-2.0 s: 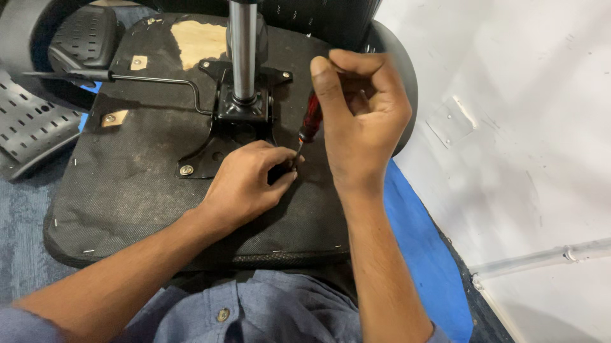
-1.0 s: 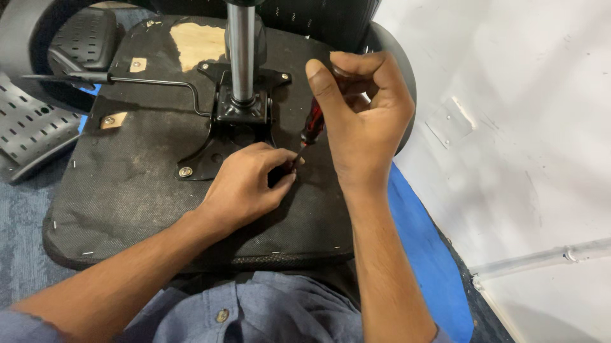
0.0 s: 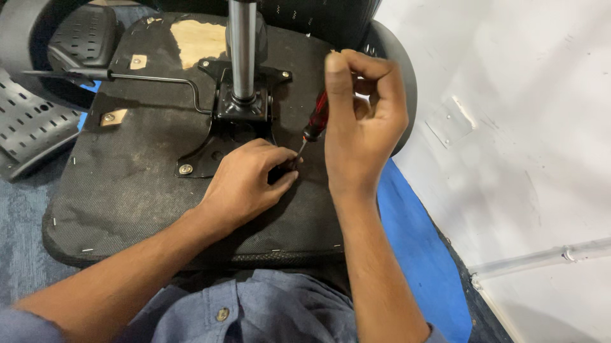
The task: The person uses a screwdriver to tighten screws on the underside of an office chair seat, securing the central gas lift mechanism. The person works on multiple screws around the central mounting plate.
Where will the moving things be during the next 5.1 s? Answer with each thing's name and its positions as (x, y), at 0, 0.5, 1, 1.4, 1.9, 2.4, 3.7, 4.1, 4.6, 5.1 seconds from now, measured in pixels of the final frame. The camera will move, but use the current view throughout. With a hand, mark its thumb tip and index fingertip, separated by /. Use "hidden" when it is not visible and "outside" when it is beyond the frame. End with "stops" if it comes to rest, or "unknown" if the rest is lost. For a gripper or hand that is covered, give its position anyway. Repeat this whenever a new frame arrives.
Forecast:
red-handled screwdriver: (318, 117) (310, 117) (319, 116) (321, 116) (314, 115) (315, 113) (313, 120) (310, 113) (310, 118) (249, 103)
left hand: (295, 174)/(295, 158) (293, 176)/(291, 160) (294, 175)/(294, 158) (294, 174)/(298, 150) (294, 172)/(299, 150) (295, 173)/(295, 158) (295, 175)/(294, 161) (293, 173)/(292, 160) (293, 174)/(292, 159) (246, 160)/(245, 139)
right hand: (332, 58)/(334, 64) (320, 66)/(328, 57) (337, 60)/(341, 63) (336, 63)/(342, 65) (329, 66)/(333, 64) (331, 79)/(348, 57) (318, 61)/(330, 70) (322, 64)/(325, 55) (314, 62)/(325, 60) (243, 57)/(260, 36)

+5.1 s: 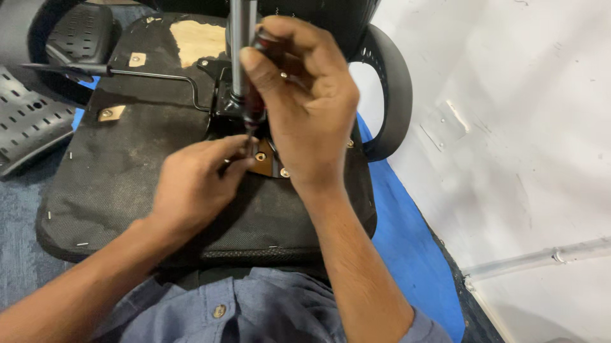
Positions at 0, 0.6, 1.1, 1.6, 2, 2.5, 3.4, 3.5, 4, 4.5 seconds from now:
red-handled screwdriver: (254, 105) (182, 100) (168, 105) (158, 61) (167, 80) (172, 83) (164, 85) (164, 80) (166, 112) (173, 104)
left hand: (248, 161)/(248, 140) (190, 165)/(187, 144) (189, 166)/(185, 152) (190, 166)/(181, 156) (191, 169)/(179, 160) (194, 168)/(178, 161) (195, 171)/(174, 165) (196, 170)/(178, 161) stops
right hand: (249, 61)/(266, 41) (172, 60)/(183, 43) (134, 55)/(154, 50) (113, 50)/(135, 45) (113, 50)/(134, 52) (120, 60)/(141, 54) (101, 62)/(127, 58) (111, 64)/(128, 60) (129, 53)/(144, 51) (151, 47)/(156, 44)

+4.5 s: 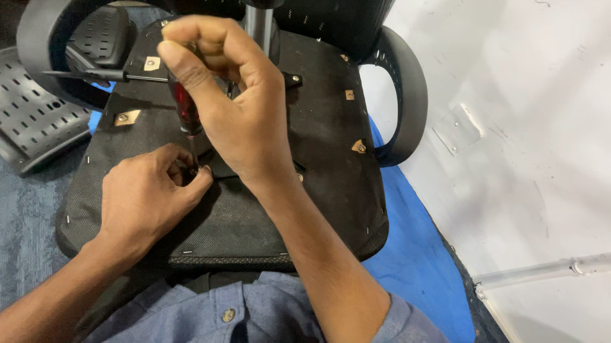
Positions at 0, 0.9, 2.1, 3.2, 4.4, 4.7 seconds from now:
right hand: (168, 55)/(172, 51) (177, 57)/(175, 54) (162, 65)/(178, 60) (191, 54)/(191, 54) (166, 72)/(188, 65) (194, 57)/(197, 58)

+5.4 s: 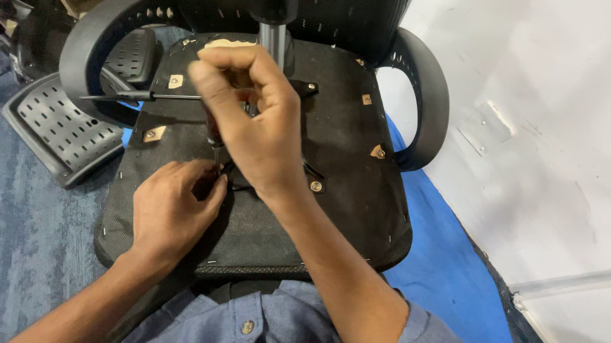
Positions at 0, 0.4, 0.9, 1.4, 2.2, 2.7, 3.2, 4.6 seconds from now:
red-handled screwdriver: (212, 126) (201, 115) (200, 125) (207, 92) (203, 123) (200, 98) (201, 114) (197, 133)
left hand: (224, 180)/(213, 171) (224, 180)/(212, 173) (223, 178)/(212, 170) (221, 184)/(204, 182) (222, 178)/(212, 170) (220, 183)/(209, 177) stops
right hand: (195, 72)/(201, 71) (184, 65)/(186, 70) (175, 75)/(178, 82) (172, 87)/(179, 84) (183, 78)/(177, 77) (163, 86)/(175, 88) (144, 85)/(174, 83) (164, 81)/(172, 71)

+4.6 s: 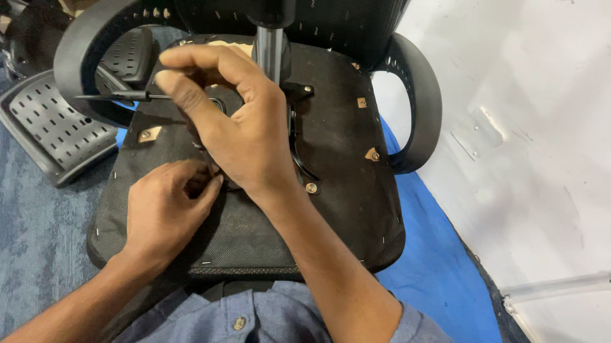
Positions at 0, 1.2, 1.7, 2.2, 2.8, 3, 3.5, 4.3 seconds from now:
red-handled screwdriver: (195, 133) (200, 129) (199, 123) (197, 122) (187, 102) (196, 126) (202, 123) (207, 129)
left hand: (219, 182)/(208, 176) (215, 185)/(213, 169) (215, 185)/(213, 165) (213, 186)/(213, 167) (216, 187)/(211, 171) (214, 184)/(212, 169) (217, 183)/(211, 169) (206, 186)/(207, 157)
right hand: (163, 80)/(171, 71) (171, 83)/(177, 80) (174, 74)/(176, 73) (177, 80)/(176, 75) (154, 100)/(169, 87) (170, 85)/(176, 74) (189, 71)/(187, 60) (174, 84)/(190, 76)

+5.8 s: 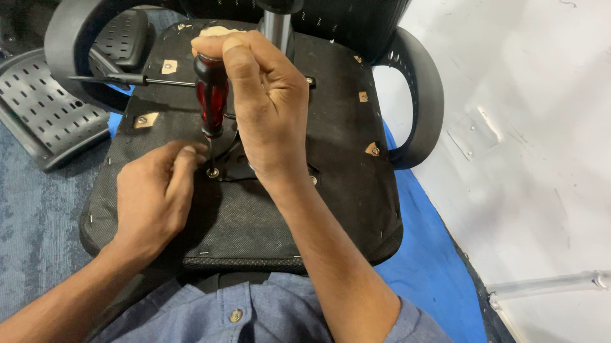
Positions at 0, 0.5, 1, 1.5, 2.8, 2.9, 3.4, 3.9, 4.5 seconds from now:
red-handled screwdriver: (212, 107) (215, 114) (214, 108) (221, 90) (200, 114) (194, 111) (202, 110) (200, 108) (203, 115)
left hand: (186, 150)/(199, 151) (214, 171)/(209, 159) (217, 172)/(208, 161) (215, 168)/(205, 165) (208, 177)/(206, 160) (214, 174)/(207, 158) (216, 174)/(206, 163) (202, 178)/(204, 157) (182, 167)/(197, 172)
right hand: (232, 46)/(202, 60) (213, 42)/(216, 72) (216, 49)/(198, 40) (191, 70)/(182, 85) (185, 65)/(187, 54) (185, 71)/(182, 61) (189, 59)/(191, 57) (187, 65)/(183, 61) (175, 70)/(185, 64)

